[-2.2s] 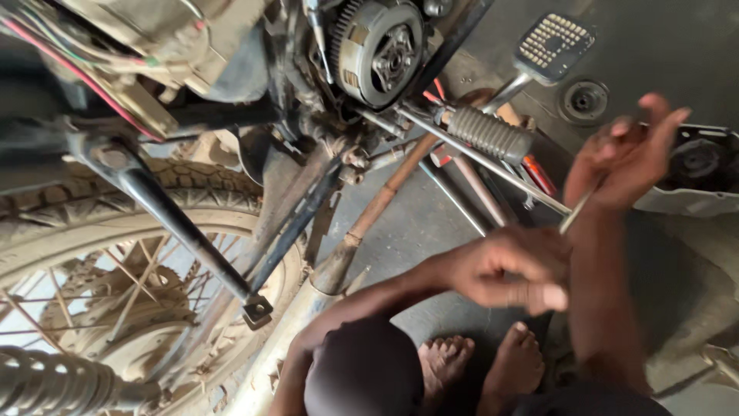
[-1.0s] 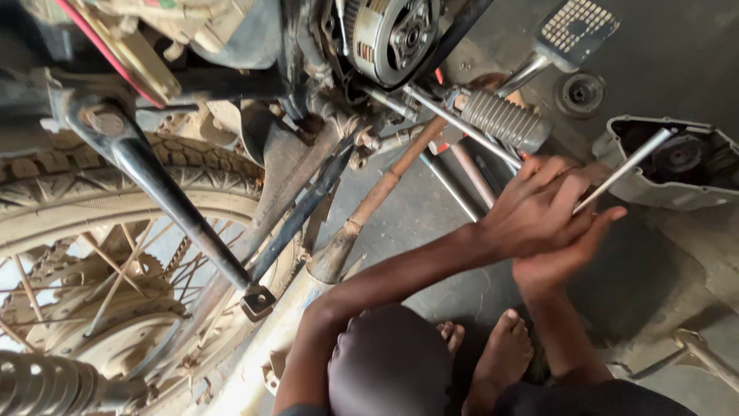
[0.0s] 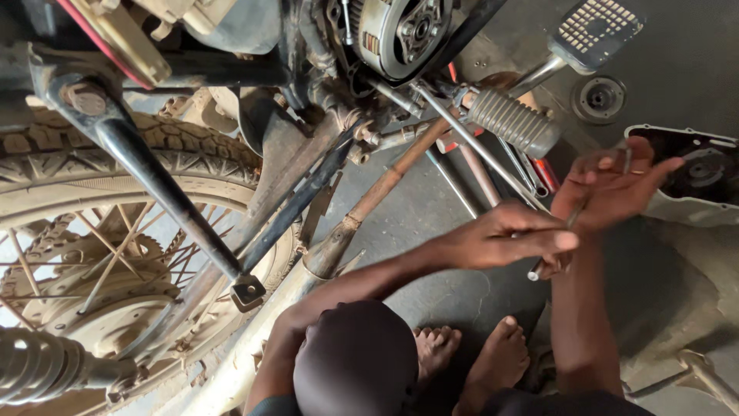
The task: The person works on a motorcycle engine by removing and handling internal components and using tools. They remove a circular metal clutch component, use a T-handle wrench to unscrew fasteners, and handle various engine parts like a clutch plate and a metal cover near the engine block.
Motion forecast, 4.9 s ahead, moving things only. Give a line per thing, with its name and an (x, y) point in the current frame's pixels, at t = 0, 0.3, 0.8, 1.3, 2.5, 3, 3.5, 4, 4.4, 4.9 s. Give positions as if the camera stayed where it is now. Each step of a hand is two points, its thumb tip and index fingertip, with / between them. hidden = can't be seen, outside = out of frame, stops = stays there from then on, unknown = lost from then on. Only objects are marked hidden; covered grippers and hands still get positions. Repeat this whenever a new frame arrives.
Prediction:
metal T-handle socket wrench: (502, 171) (505, 173) (507, 164) (505, 150) (500, 165) (495, 155) (504, 159) (510, 164) (507, 158) (502, 153)
left hand: (561, 242)/(561, 271) (637, 257)/(617, 250) (598, 255)/(602, 247) (610, 210)/(629, 171) (544, 260)/(573, 211) (590, 214)/(605, 187) (631, 205)/(673, 161) (549, 302)/(517, 297) (552, 251)/(597, 193) (584, 225)/(602, 200)
right hand: (682, 171)/(632, 155) (674, 164)/(629, 152) (688, 147)/(648, 141) outside/(700, 117) (694, 115)/(644, 116) (695, 201)/(642, 167) (593, 213)/(582, 190) outside/(705, 127) outside/(704, 112) (719, 210)/(663, 185)

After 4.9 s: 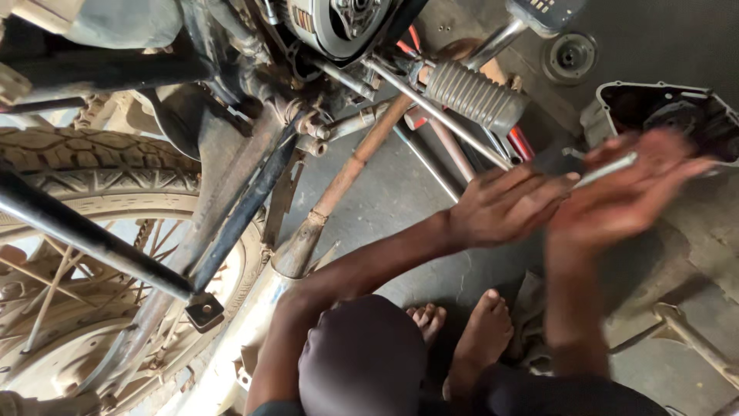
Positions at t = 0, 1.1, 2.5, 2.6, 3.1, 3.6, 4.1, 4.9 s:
metal T-handle socket wrench: (468, 134) (458, 134) (475, 148) (474, 147) (472, 144) (461, 144) (463, 153) (458, 150)
left hand: (552, 206)/(569, 181) (524, 246)/(546, 167) (511, 291)/(515, 279) (522, 261)/(551, 205) (535, 251)/(549, 197) (559, 218)/(571, 201) (483, 237)/(514, 251) (532, 207)/(528, 197)
right hand: (686, 186)/(631, 161) (659, 79)/(620, 78) (678, 92)/(623, 98) (660, 90)/(615, 100) (518, 274)/(498, 231) (576, 175)/(541, 163) (641, 117)/(610, 93) (442, 307)/(427, 251)

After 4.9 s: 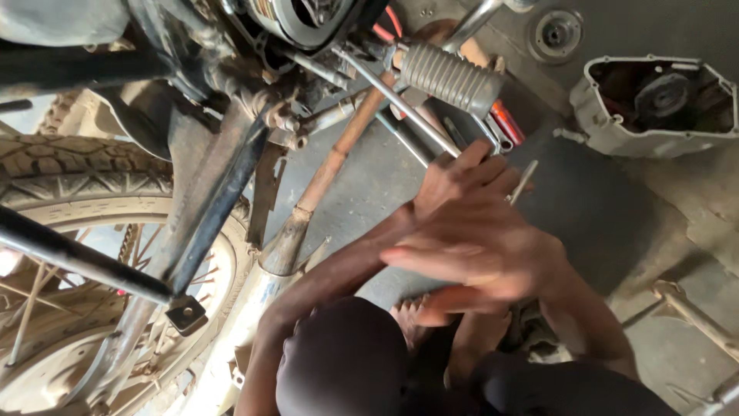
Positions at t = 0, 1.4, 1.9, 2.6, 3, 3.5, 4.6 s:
metal T-handle socket wrench: (434, 134) (438, 123) (439, 123) (439, 129) (439, 137) (435, 138) (433, 149)
left hand: (514, 187)/(509, 177) (505, 202)/(522, 185) (511, 182)/(534, 165) (456, 174)/(492, 159) (455, 180)/(486, 165) (451, 176)/(477, 158) (454, 174)/(481, 149)
right hand: (418, 298)/(398, 242) (433, 271)/(423, 213) (563, 192)/(521, 140) (524, 220)/(568, 199) (520, 192)/(506, 175) (505, 234)/(549, 208) (468, 282)/(459, 261)

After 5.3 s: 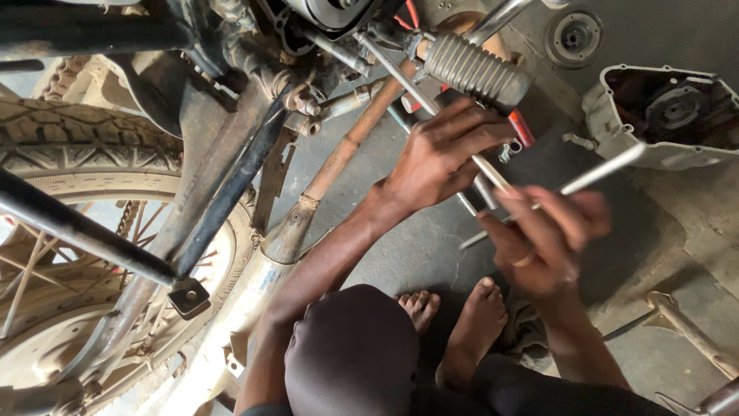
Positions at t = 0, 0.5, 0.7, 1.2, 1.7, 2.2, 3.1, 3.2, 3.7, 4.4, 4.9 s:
metal T-handle socket wrench: (458, 135) (454, 142) (449, 140) (456, 135) (466, 133) (457, 140) (443, 146) (442, 146) (446, 143) (451, 144) (480, 179)
left hand: (471, 154)/(509, 134) (482, 153)/(504, 131) (483, 152)/(502, 132) (481, 155)/(507, 129) (509, 142)/(520, 125) (493, 164)/(516, 141) (483, 166)/(500, 147) (480, 167)/(500, 146) (473, 178)/(497, 150) (369, 78)/(348, 48) (349, 49)/(355, 38)
right hand: (484, 217)/(480, 216) (499, 252)/(487, 243) (617, 218)/(611, 198) (534, 225)/(506, 193) (575, 207)/(579, 191) (526, 228)/(530, 216) (494, 247)/(485, 239) (518, 231)/(514, 222) (486, 237)/(495, 193) (506, 211)/(499, 204) (550, 263)/(548, 256)

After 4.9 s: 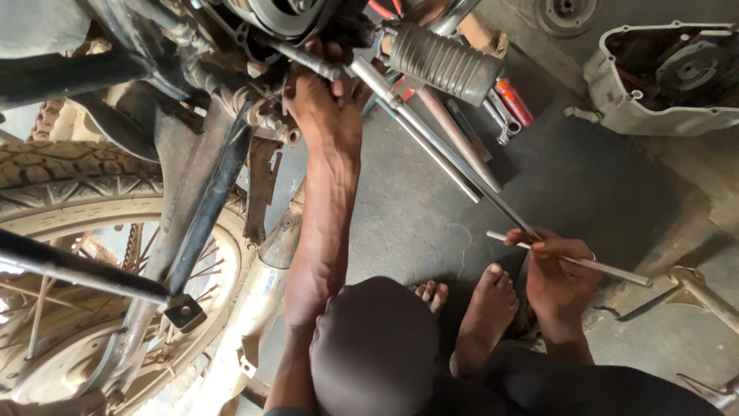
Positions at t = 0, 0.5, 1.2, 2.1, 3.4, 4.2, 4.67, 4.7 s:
metal T-handle socket wrench: (462, 170) (448, 183) (451, 180) (544, 37) (492, 31) (491, 24) (494, 17) (495, 17)
left hand: (311, 55)/(315, 43) (310, 42)/(313, 27) (307, 43)/(314, 45) (311, 36)/(317, 31) (345, 86)/(348, 72) (488, 26)/(505, 19) stops
right hand: (542, 251)/(539, 244) (550, 250)/(527, 251) (545, 248)/(527, 243) (631, 93)/(609, 84) (536, 86)/(519, 80) (631, 39)/(637, 11) (631, 119)/(616, 107) (604, 123)/(588, 116)

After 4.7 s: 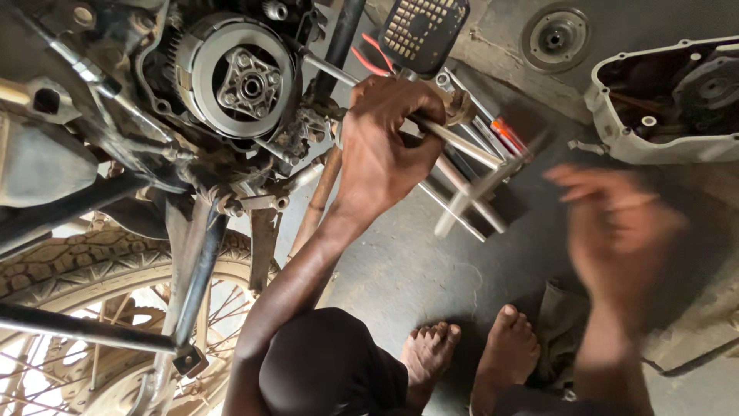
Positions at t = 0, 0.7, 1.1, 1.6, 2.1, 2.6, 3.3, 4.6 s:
metal T-handle socket wrench: (427, 122) (421, 134) (422, 123) (430, 125) (419, 131) (420, 138) (447, 139) (510, 253)
left hand: (430, 128)/(432, 122) (427, 132)/(433, 129) (427, 121)/(436, 121) (434, 129)/(439, 122) (432, 130)/(435, 128) (453, 143)/(440, 125) (346, 170)/(308, 141) (340, 181)/(332, 157)
right hand: (585, 192)/(566, 185) (511, 240)/(494, 202) (575, 198)/(567, 193) (536, 215)/(490, 184) (474, 246)/(481, 238) (499, 196)/(520, 143) (535, 190)/(534, 174) (583, 267)/(583, 272)

